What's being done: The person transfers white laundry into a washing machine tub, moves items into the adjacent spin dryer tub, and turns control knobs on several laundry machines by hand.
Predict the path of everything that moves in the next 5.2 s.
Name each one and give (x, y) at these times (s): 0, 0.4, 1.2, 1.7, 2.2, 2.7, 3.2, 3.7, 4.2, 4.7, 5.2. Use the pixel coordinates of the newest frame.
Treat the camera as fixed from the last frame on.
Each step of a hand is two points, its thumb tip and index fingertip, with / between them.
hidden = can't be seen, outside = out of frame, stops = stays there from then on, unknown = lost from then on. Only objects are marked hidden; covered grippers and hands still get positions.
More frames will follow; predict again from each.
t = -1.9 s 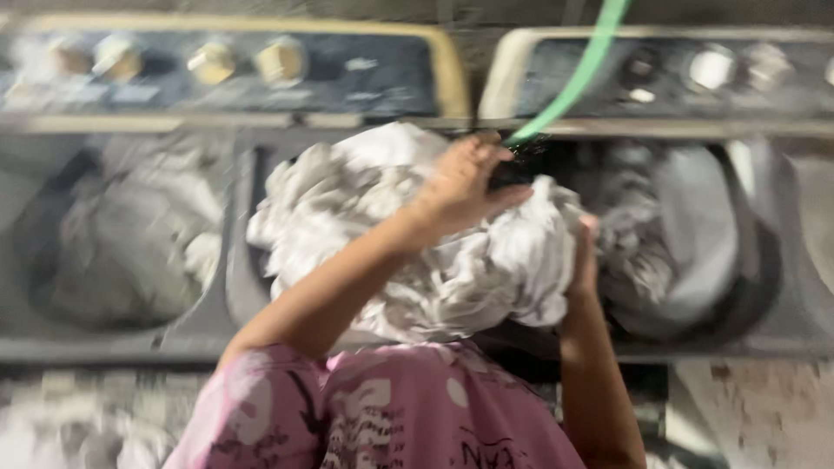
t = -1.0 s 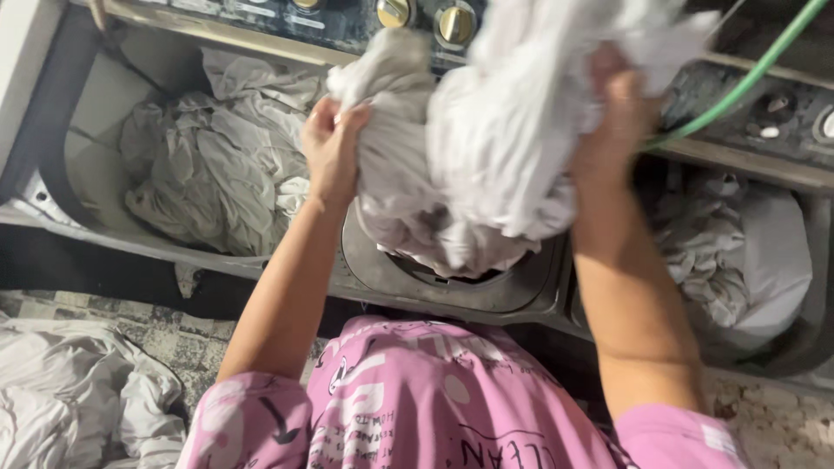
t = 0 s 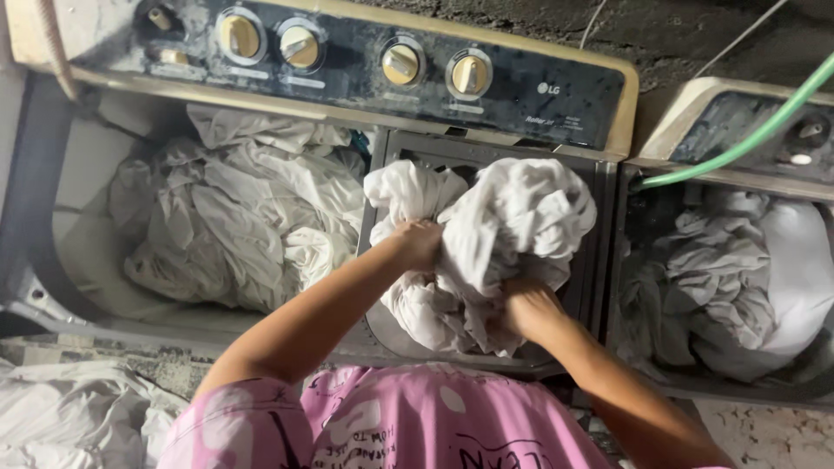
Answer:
bundle of wet white laundry: (476, 248) (486, 249) (475, 240) (464, 256) (468, 253) (467, 240) (471, 236) (456, 240) (450, 246) (463, 228) (470, 242)
left hand: (437, 273)/(437, 243) (470, 280)/(469, 265) (453, 297)/(448, 281) (473, 309)/(466, 305) (429, 248)/(425, 232) (443, 252)/(434, 245) (454, 284)/(446, 277) (452, 287)/(446, 282) (451, 302)/(448, 298) (432, 271)/(431, 265) (440, 287)/(442, 281)
right hand: (505, 311)/(507, 292) (487, 296)/(494, 276) (498, 262)/(508, 253) (459, 222)/(462, 218) (486, 259)/(479, 246) (500, 256)/(497, 254) (477, 286)/(477, 284) (489, 227)/(508, 227) (477, 217)/(476, 219) (468, 257)/(466, 259) (468, 301)/(469, 300)

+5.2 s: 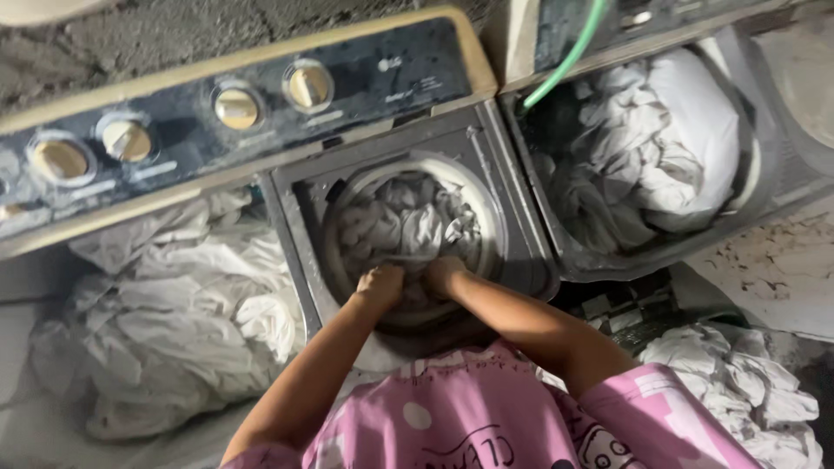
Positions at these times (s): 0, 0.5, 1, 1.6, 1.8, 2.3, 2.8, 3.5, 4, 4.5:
bundle of wet white laundry: (410, 232) (410, 232) (397, 235) (391, 233) (391, 231) (411, 234) (411, 228) (397, 233) (410, 241) (386, 265)
left hand: (402, 287)/(402, 280) (427, 287)/(428, 284) (375, 267)/(364, 245) (400, 291)/(392, 289) (411, 305)/(407, 308) (424, 298)/(418, 295) (419, 299)/(413, 293) (431, 289)/(426, 282) (458, 308)/(446, 300) (192, 271)/(195, 269)
right hand: (433, 288)/(434, 285) (436, 215)/(446, 202) (429, 239)/(427, 238) (432, 271)/(432, 270) (419, 273)/(418, 270) (424, 275)/(426, 277) (436, 285)/(437, 285) outside unknown

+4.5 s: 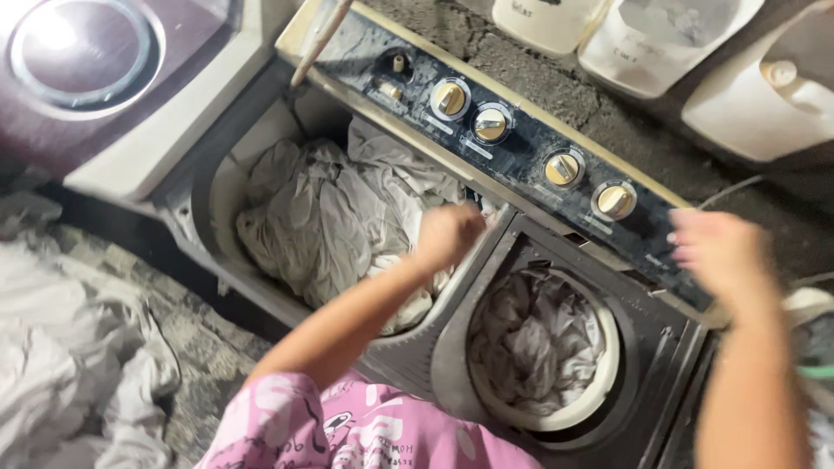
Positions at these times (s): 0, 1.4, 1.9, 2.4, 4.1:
yellow and silver control knob: (563, 169) (585, 181) (590, 167) stops
left hand: (481, 223)/(480, 223) outside (386, 228)/(366, 233) (376, 268)/(367, 272) (392, 203)/(404, 173)
right hand: (683, 221)/(679, 225) (567, 177)/(586, 197) outside (561, 3)/(569, 6) unknown

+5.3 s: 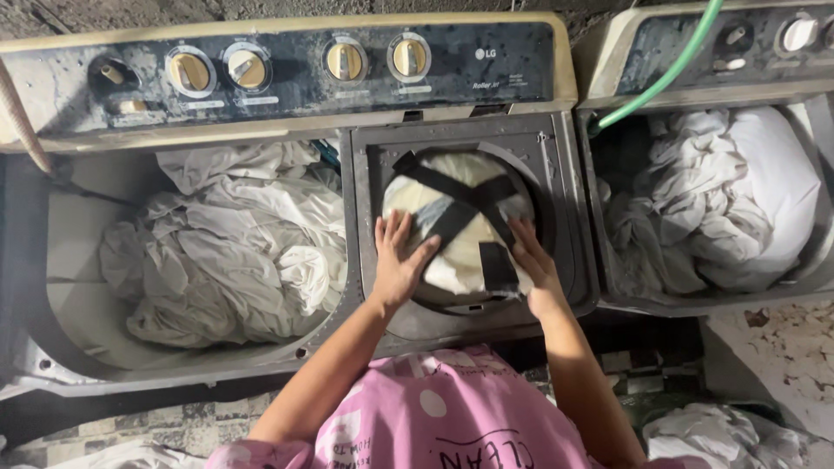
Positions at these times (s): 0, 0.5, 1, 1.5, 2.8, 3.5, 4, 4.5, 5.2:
round spin cover with black tape cross: (459, 215) (460, 200) (462, 195) (456, 216) (455, 215) (453, 222) stops
left hand: (436, 245)/(408, 218) (439, 212)/(414, 210) (441, 197)/(415, 194) (451, 226)/(404, 207) (426, 267)/(435, 188) (438, 277)/(429, 206) (446, 272)/(423, 206) (435, 251)/(457, 172) (439, 262)/(439, 179)
right hand: (518, 249)/(513, 222) (530, 207)/(506, 205) (514, 189)/(501, 190) (464, 190)/(501, 185) (452, 263)/(485, 258) (454, 273)/(468, 257) (458, 251)/(460, 247) (476, 265)/(470, 263) (461, 220)/(468, 201)

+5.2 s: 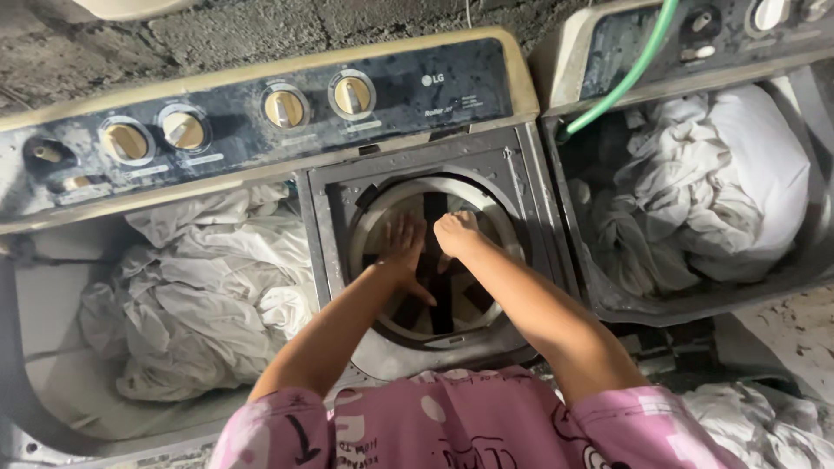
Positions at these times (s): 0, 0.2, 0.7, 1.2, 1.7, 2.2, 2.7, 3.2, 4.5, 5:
left hand: (427, 303)/(419, 218) (419, 299)/(424, 210) (422, 303)/(431, 221) (423, 296)/(429, 224) (388, 278)/(428, 217) (416, 265)/(438, 222) (418, 273)/(431, 222) (411, 300)/(415, 238) (357, 357)/(369, 334) (393, 339)/(393, 315)
right hand: (445, 256)/(451, 236) (444, 262)/(447, 238) (434, 279)/(431, 254) (473, 301)/(476, 294) (434, 289)/(436, 283) (443, 296)/(438, 288) (453, 304)/(448, 296) (465, 302)/(466, 300) (375, 271)/(385, 289) (411, 335)/(428, 337)

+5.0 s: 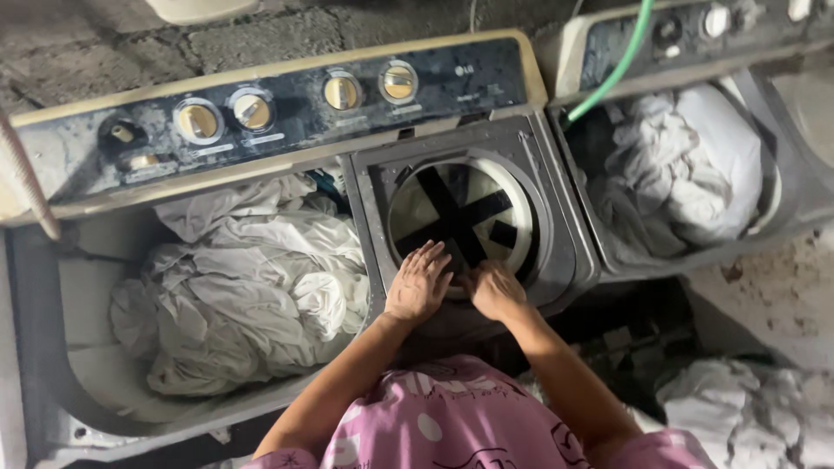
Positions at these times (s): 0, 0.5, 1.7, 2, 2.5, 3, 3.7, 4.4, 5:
right hand: (461, 279)/(473, 283) (464, 285)/(472, 285) (477, 276)/(495, 280) (478, 276)/(495, 281) (478, 275)/(498, 279) (477, 275)/(496, 285) (481, 275)/(495, 277) (474, 275)/(491, 283) (478, 274)/(498, 283)

